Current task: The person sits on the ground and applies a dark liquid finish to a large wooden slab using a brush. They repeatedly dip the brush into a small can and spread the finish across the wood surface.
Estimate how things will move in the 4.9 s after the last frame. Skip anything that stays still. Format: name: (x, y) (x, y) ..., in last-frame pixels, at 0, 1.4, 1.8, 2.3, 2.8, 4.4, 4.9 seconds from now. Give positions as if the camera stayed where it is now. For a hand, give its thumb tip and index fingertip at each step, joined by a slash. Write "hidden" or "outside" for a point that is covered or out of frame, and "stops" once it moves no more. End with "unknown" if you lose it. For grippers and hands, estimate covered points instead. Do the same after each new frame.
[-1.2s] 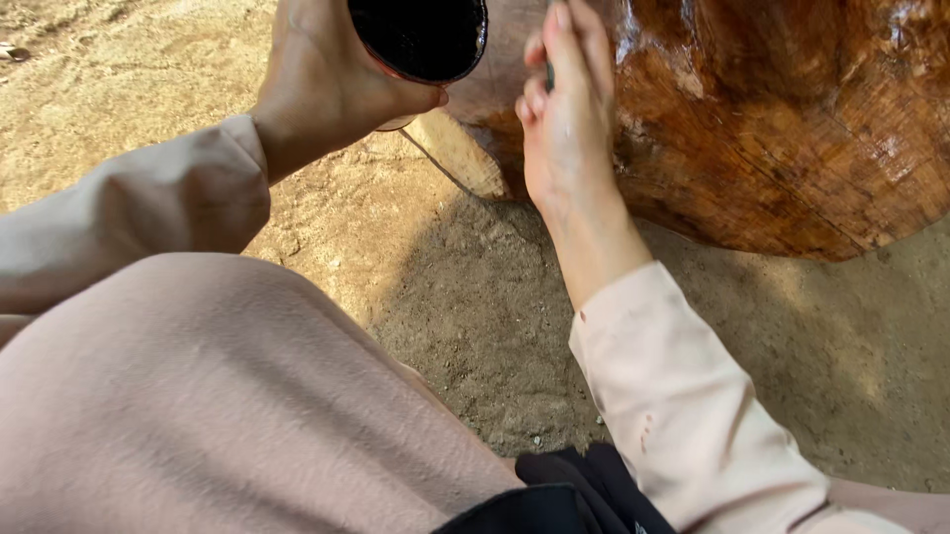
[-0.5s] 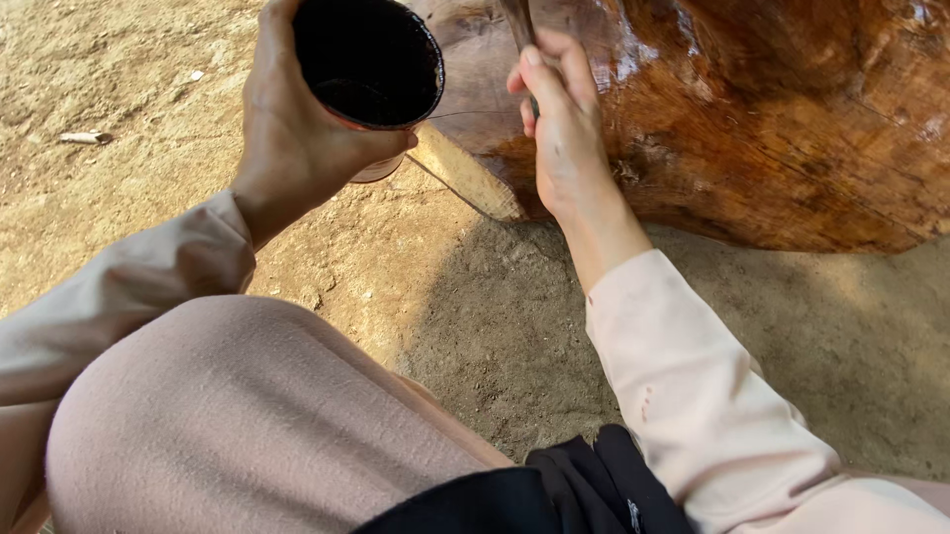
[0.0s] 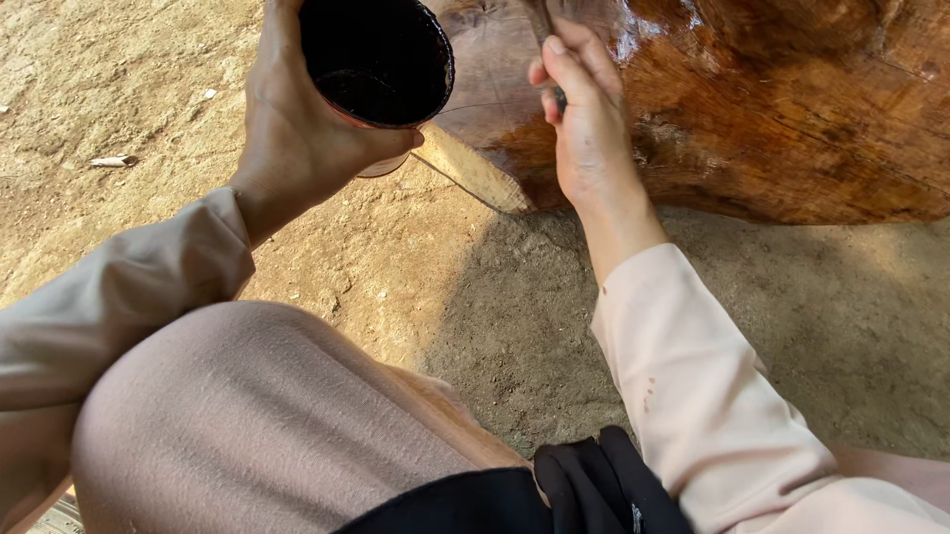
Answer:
small can of dark finish: (376, 77) (430, 72) (419, 93) (376, 87) (317, 89) (304, 101) (336, 87)
paint brush: (540, 22) (634, 39) (593, 31) (614, 59) (587, 69) (585, 65) (606, 50)
left hand: (413, 133)/outside (456, 154)/outside (446, 170)/(375, 6) (409, 154)/(327, 4) (360, 143)/(264, 14) (354, 159)/(252, 21) (375, 162)/(278, 10)
right hand: (553, 51)/(543, 37) (647, 95)/(644, 81) (591, 58)/(584, 39) (616, 80)/(596, 65) (595, 83)/(586, 79) outside/(611, 2) unknown

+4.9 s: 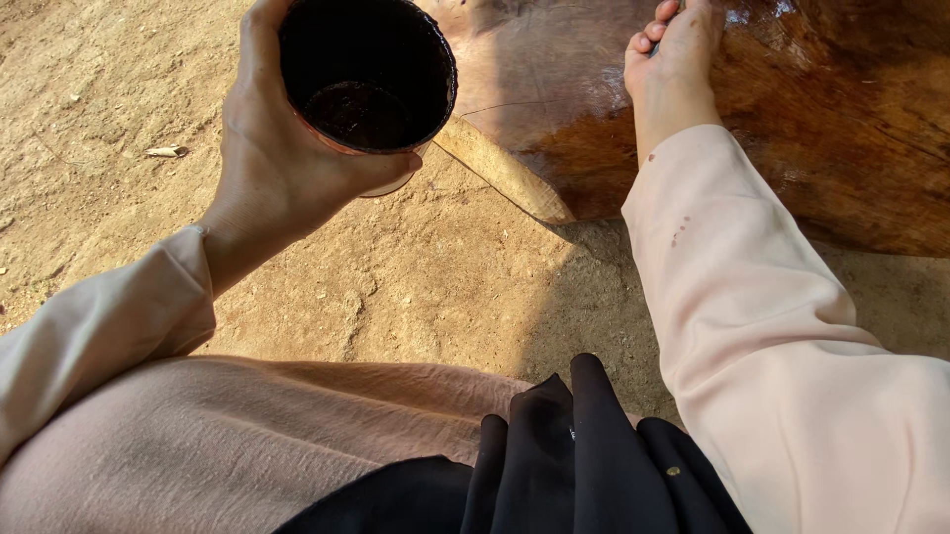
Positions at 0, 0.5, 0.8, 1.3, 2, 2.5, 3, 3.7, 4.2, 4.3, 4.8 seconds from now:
small can of dark finish: (367, 86) (395, 89) (383, 88) (389, 93) (433, 103) (449, 103) (427, 110) (463, 147) (480, 149) (482, 143) (499, 133)
paint brush: (670, 38) (696, 21) (681, 12) (709, 12) (721, 29) (601, 103) (588, 111) (493, 169) (511, 155) (512, 146) (524, 147)
left hand: (405, 163)/(305, 6) (431, 163)/(346, 0) (424, 160)/(326, 2) (429, 162)/(335, 11) (457, 186)/(389, 29) (472, 183)/(416, 22) (452, 183)/(396, 47) (476, 216)/(471, 63) (484, 228)/(467, 70) (483, 221)/(472, 61) (501, 210)/(491, 46)

